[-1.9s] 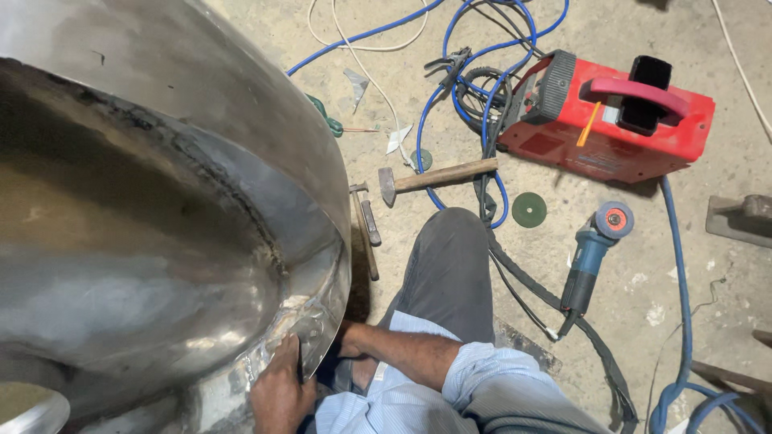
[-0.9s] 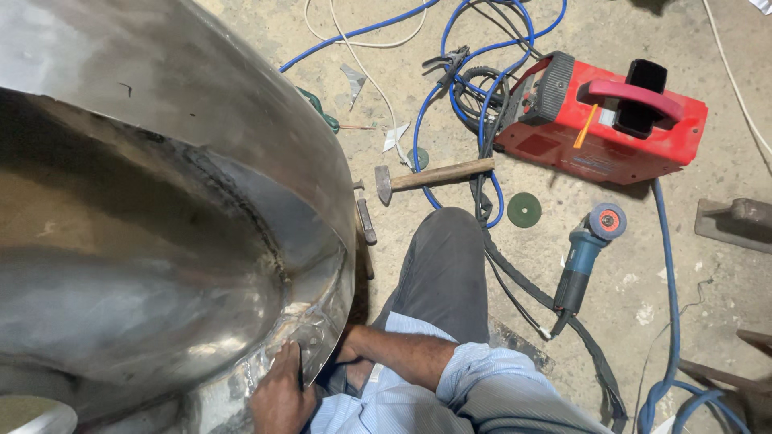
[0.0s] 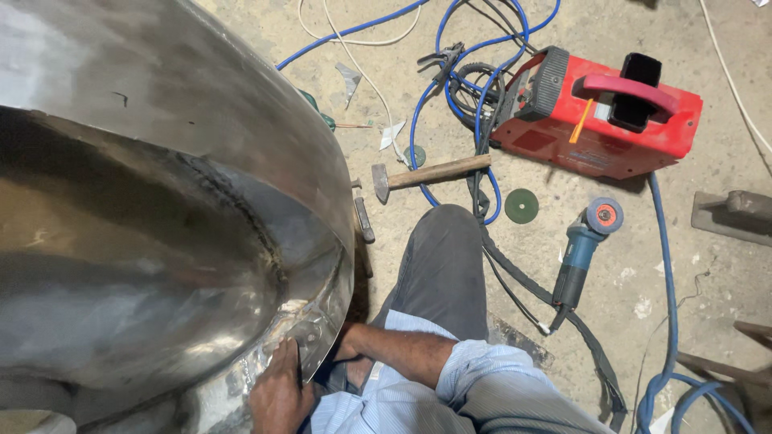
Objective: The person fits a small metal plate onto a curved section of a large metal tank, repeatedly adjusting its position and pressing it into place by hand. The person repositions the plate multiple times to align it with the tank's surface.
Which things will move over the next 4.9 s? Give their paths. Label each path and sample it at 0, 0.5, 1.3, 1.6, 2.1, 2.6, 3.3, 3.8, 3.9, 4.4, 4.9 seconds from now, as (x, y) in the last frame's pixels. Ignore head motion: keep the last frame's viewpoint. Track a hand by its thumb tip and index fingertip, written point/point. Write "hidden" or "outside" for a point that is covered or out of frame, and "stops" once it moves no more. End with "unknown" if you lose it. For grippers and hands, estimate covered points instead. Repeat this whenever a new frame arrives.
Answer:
large curved steel tank shell: (139, 223) (139, 222) (130, 230) (32, 249) (14, 237) outside outside (11, 226) (45, 209) (72, 238) (93, 243)
small oval metal plate with bolts: (308, 330) (307, 331) (303, 336) (305, 335) (308, 346) (317, 331) (322, 329) (303, 336) (307, 335) (310, 343) (310, 342)
left hand: (303, 378)/(289, 333) (303, 377)/(289, 335) (303, 385)/(289, 337) (298, 390)/(288, 346) (307, 390)/(294, 351) (312, 370)/(305, 344) (312, 361)/(307, 339) (303, 385)/(291, 342) (306, 387)/(293, 339) (307, 393)/(296, 343) (308, 398)/(292, 346)
right hand: (305, 337)/(297, 347) (319, 365)/(310, 359) (307, 327)/(296, 342) (311, 328)/(299, 344) (323, 329)/(312, 342) (324, 311)/(311, 323) (311, 318)/(298, 333) (317, 344)/(306, 358) (309, 353)/(299, 366) (304, 348)/(293, 358) (306, 337)/(295, 351)

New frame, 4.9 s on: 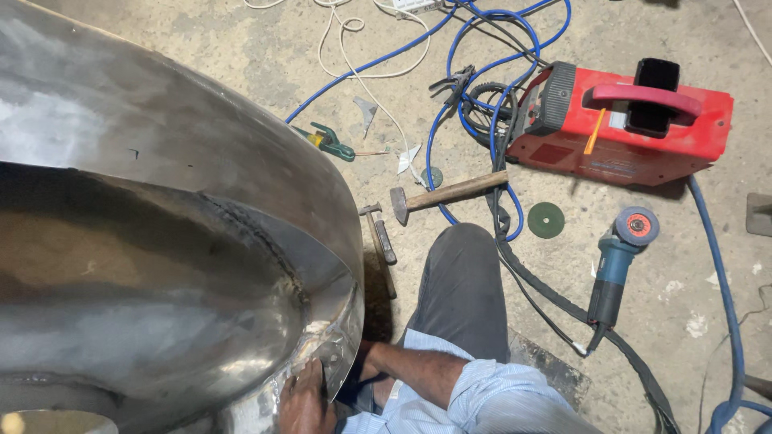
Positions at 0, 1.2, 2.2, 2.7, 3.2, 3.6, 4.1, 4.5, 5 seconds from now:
large curved steel tank shell: (133, 265) (137, 265) (139, 258) (137, 263) (145, 265) (145, 267) (145, 266) (150, 256) (139, 256)
small oval metal plate with bolts: (328, 352) (329, 351) (333, 347) (329, 347) (328, 346) (329, 348) (328, 347) (324, 345) (313, 342)
left hand: (328, 407)/(311, 356) (326, 406)/(312, 355) (330, 401)/(317, 348) (327, 402)/(314, 351) (327, 402)/(312, 352) (326, 399)/(313, 349) (323, 400)/(310, 350) (324, 393)/(309, 345) (317, 389)/(318, 344)
right hand: (327, 347)/(316, 362) (347, 388)/(338, 375) (332, 340)/(325, 354) (329, 342)/(318, 356) (344, 376)/(337, 370) (344, 377)/(335, 367) (344, 374)/(340, 368) (337, 344)/(336, 357) (346, 338)/(339, 347)

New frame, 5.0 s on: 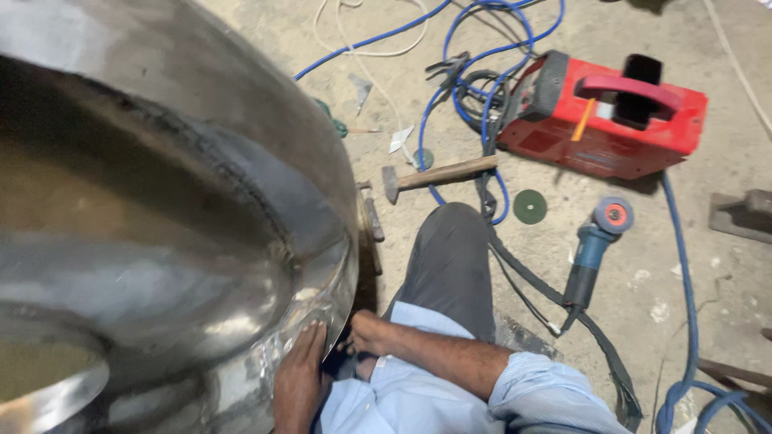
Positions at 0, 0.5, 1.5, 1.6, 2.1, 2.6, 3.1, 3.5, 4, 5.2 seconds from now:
large curved steel tank shell: (139, 211) (205, 289) (208, 296) (201, 304) (216, 293) (229, 297) (221, 294) (216, 295) (198, 287) (187, 218)
small oval metal plate with bolts: (312, 316) (304, 314) (303, 320) (302, 317) (296, 314) (303, 315) (293, 323) (298, 316) (310, 322) (322, 336)
left hand: (313, 364)/(318, 318) (304, 358)/(269, 323) (313, 358)/(271, 315) (315, 356)/(270, 315) (319, 352)/(267, 314) (308, 350)/(273, 316) (311, 361)/(266, 328) (296, 360)/(280, 334) (306, 361)/(294, 337) (323, 378)/(312, 349)
right hand: (340, 318)/(333, 327) (339, 289)/(326, 303) (338, 290)/(322, 303) (344, 305)/(335, 311) (318, 314)/(313, 308) (324, 326)/(318, 311) (322, 309)/(317, 311) (319, 318)/(310, 332) (321, 329)/(311, 340) (323, 346)/(318, 358)

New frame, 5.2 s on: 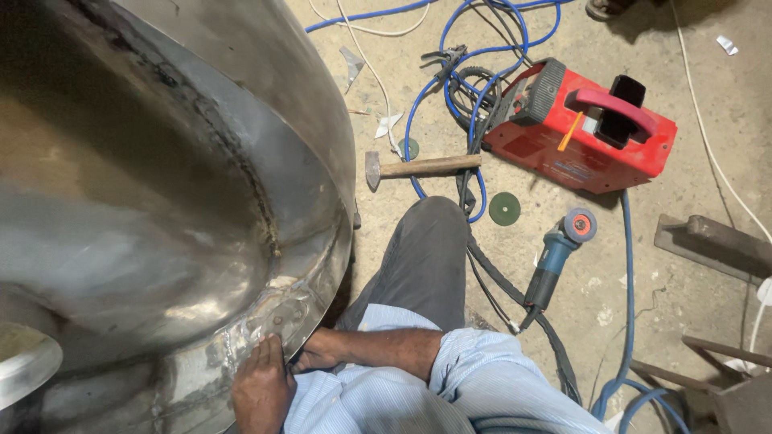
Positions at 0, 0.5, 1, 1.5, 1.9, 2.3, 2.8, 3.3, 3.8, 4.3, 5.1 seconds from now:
large curved steel tank shell: (139, 187) (128, 173) (131, 179) (122, 255) (138, 281) (126, 270) (135, 263) (140, 272) (138, 307) (169, 315) (147, 293)
small oval metal plate with bolts: (282, 323) (282, 316) (283, 317) (277, 312) (260, 317) (259, 304) (276, 303) (277, 309) (252, 337) (264, 345) (251, 342)
left hand: (280, 366)/(271, 336) (279, 363)/(271, 331) (279, 365)/(271, 331) (268, 356)/(265, 330) (285, 338)/(264, 312) (283, 337)/(268, 309) (287, 336)/(272, 303) (285, 336)/(275, 306) (241, 394)/(223, 363) (256, 387)/(229, 354) (284, 397)/(247, 365)
right hand: (280, 334)/(274, 346) (274, 336)/(272, 347) (277, 335)/(275, 348) (285, 322)/(275, 333) (296, 295)/(281, 304) (293, 293)/(278, 302) (303, 291)/(291, 299) (300, 302)/(293, 303) (330, 300)/(329, 277) (316, 316)/(307, 314) (311, 327)/(301, 316)

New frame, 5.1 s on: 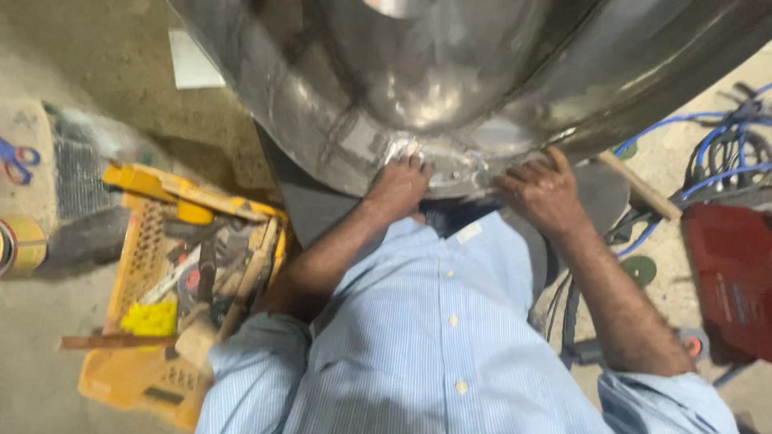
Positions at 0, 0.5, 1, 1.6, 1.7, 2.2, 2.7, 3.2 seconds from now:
large curved steel tank shell: (440, 60) (429, 73) (423, 90) (424, 96) (420, 96) (443, 101) (449, 100) (458, 109)
left hand: (419, 226)/(425, 179) (418, 216)/(421, 168) (421, 211)/(430, 168) (422, 202)/(442, 184) (423, 200)/(439, 185) (445, 186)/(452, 169) stops
right hand: (500, 199)/(501, 185) (492, 189)/(498, 177) (499, 184)/(502, 173) (504, 169)/(521, 154) (505, 166)/(519, 148) (492, 199)/(497, 192) (489, 183)/(501, 174) (469, 194)/(477, 184)

